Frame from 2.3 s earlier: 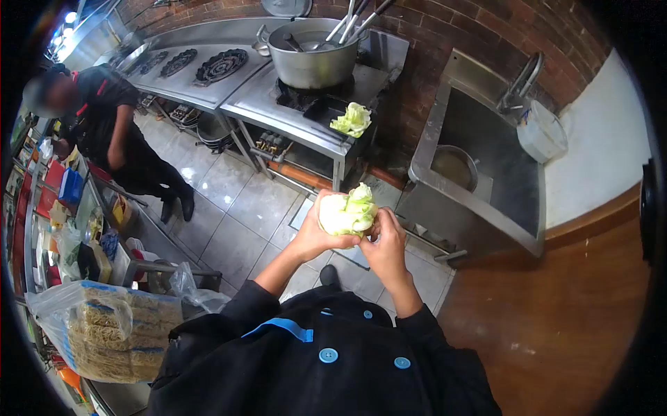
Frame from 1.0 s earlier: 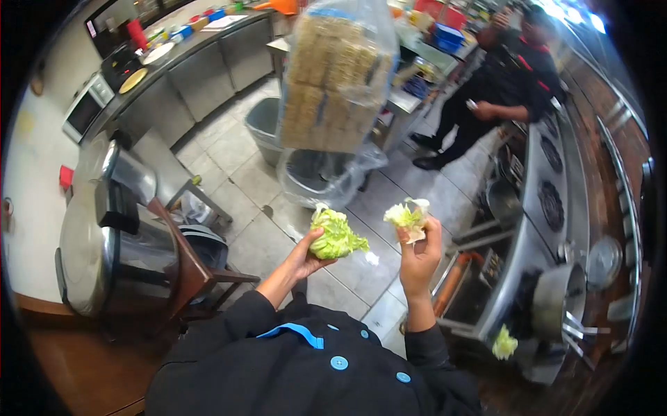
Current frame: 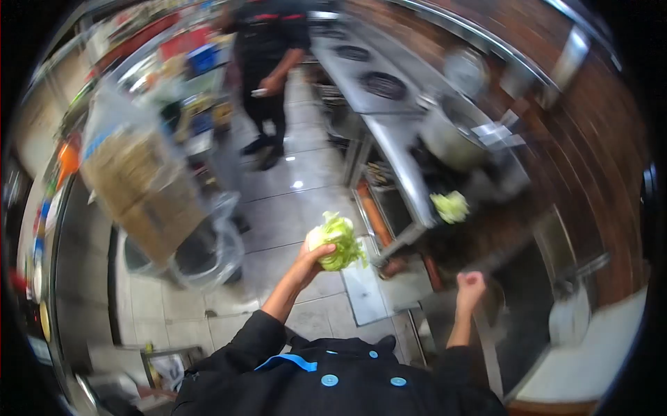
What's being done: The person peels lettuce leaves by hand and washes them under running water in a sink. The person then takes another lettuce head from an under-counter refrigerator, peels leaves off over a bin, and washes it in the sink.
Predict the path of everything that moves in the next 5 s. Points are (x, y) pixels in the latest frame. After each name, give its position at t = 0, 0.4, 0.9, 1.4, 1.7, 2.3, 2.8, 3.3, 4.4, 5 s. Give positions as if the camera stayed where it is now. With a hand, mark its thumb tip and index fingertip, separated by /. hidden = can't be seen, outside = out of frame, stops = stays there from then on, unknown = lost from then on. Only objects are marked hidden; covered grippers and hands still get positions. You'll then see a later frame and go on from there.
lettuce head: (336, 243) (531, 303) (550, 289) (541, 296) (545, 285) (552, 296) (552, 299) (550, 297) (559, 297) (560, 301)
left hand: (334, 246)/(333, 232) (535, 293)/(529, 287) (555, 271)/(552, 280) (554, 283)/(556, 282) (526, 287)/(531, 276) (553, 293)/(554, 286) (547, 290)/(546, 290) (553, 284)/(553, 283) (551, 292)/(552, 277) (558, 294)/(557, 284)
right hand: (457, 274)/(463, 278) (551, 309)/(550, 305) (571, 296)/(564, 291) (546, 293)/(542, 289) (547, 286)/(549, 286) (550, 296)/(559, 294) (555, 300)/(562, 295) (552, 300)/(558, 296) (559, 306)/(561, 296) (562, 309)/(561, 298)

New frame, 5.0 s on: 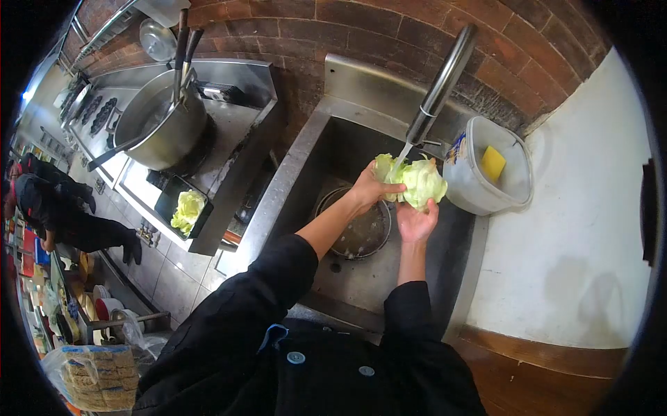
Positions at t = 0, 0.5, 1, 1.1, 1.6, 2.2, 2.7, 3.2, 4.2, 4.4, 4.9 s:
lettuce head: (422, 184) (417, 185) (415, 186) (417, 187) (435, 213) (410, 242) (390, 234) (377, 190) (388, 180) (385, 184) (379, 187)
green lettuce leaf: (388, 172) (383, 174) (383, 173) (384, 173) (395, 187) (332, 258) (164, 185) (174, 199) stops
left hand: (404, 184)/(396, 162) (398, 191)/(391, 159) (386, 186)/(390, 156) (382, 181)/(389, 154) (390, 178)/(397, 168) (320, 262)/(331, 259) (158, 189)/(156, 178) (291, 168)/(296, 145) (384, 164)/(385, 155) (377, 168)/(381, 156) (385, 197)/(387, 165)
right hand: (434, 199)/(427, 174) (416, 186)/(425, 175) (412, 185)/(425, 183) (414, 185)/(429, 184) (446, 215)/(440, 205) (416, 246)/(421, 233) (393, 236)/(403, 222) (395, 182)/(383, 175) (405, 189)/(415, 171) (406, 191)/(415, 174) (402, 189)/(408, 185)

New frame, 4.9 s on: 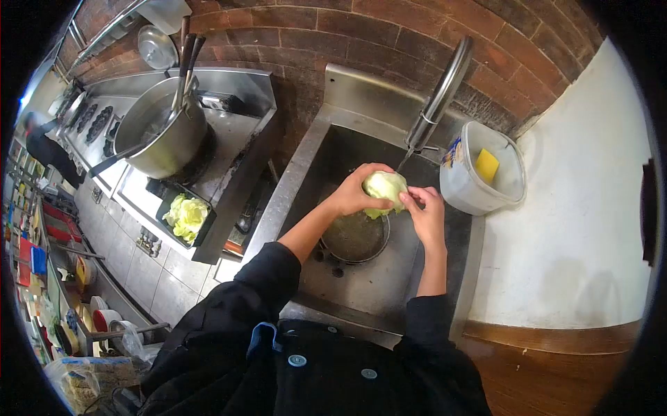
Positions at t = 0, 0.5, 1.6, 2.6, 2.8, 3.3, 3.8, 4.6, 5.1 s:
lettuce head: (384, 191) (384, 200) (395, 185) (388, 179) (386, 181) (375, 188) (370, 197) (363, 190) (360, 177)
large pale lettuce leaf: hidden hidden hidden hidden hidden hidden hidden (390, 182) (405, 183)
left hand: (390, 200)/(390, 170) (388, 201)/(384, 181) (387, 178)/(391, 163) (382, 181)/(384, 156) (385, 179)/(386, 159) (381, 188)/(382, 166) (374, 202)/(377, 181) (365, 190)/(362, 163) (355, 170)/(355, 153)
right hand: (405, 193)/(410, 189) (427, 191)/(423, 189) (405, 187)/(400, 182) (410, 182)/(406, 173) (400, 182)/(402, 172) (386, 191)/(394, 183) (391, 191)/(394, 182) (397, 181)/(395, 179) (407, 185)/(406, 185)

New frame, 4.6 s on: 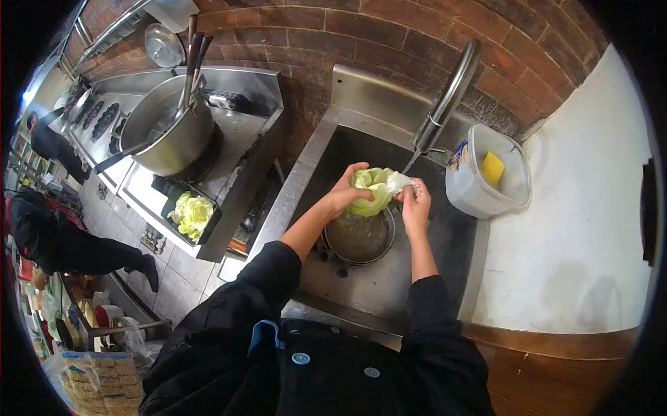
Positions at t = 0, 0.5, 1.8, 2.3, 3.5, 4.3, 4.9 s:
lettuce head: (370, 191) (366, 178) (372, 187) (364, 245) (315, 254) (331, 258) (308, 275)
large pale lettuce leaf: (397, 183) (412, 185) (412, 193) (394, 217) (322, 242) (338, 231) (349, 243)
small lettuce leaf piece: hidden hidden (346, 160) hidden hidden (383, 220) hidden
left hand: (372, 191)/(369, 164) (362, 171)/(362, 154) (362, 173)/(371, 159) (373, 233)/(366, 220) (318, 266)/(320, 236) (327, 246)/(341, 235) (302, 261)/(326, 246)
right hand: (404, 183)/(401, 180) (414, 187)/(412, 187) (432, 196)/(432, 190) (405, 207)/(409, 210) (327, 197)/(328, 193) (390, 228)/(384, 222) (356, 245)/(358, 241)

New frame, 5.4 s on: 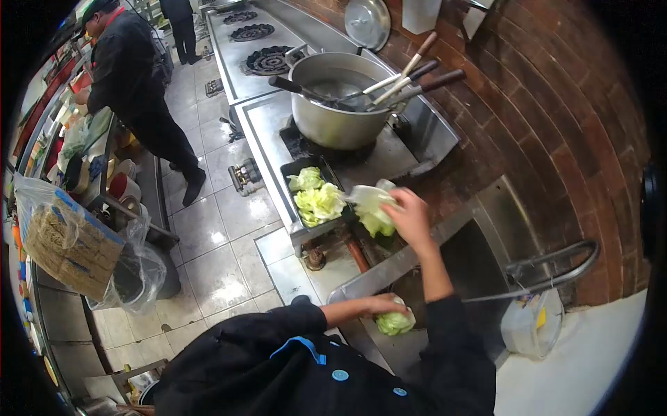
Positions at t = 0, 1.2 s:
lettuce head: (394, 319) (489, 307)
large pale lettuce leaf: (373, 207) (340, 210)
left hand: (409, 309)/(403, 304) (503, 296)/(499, 298)
right hand: (384, 204)/(389, 198) (494, 314)/(488, 311)

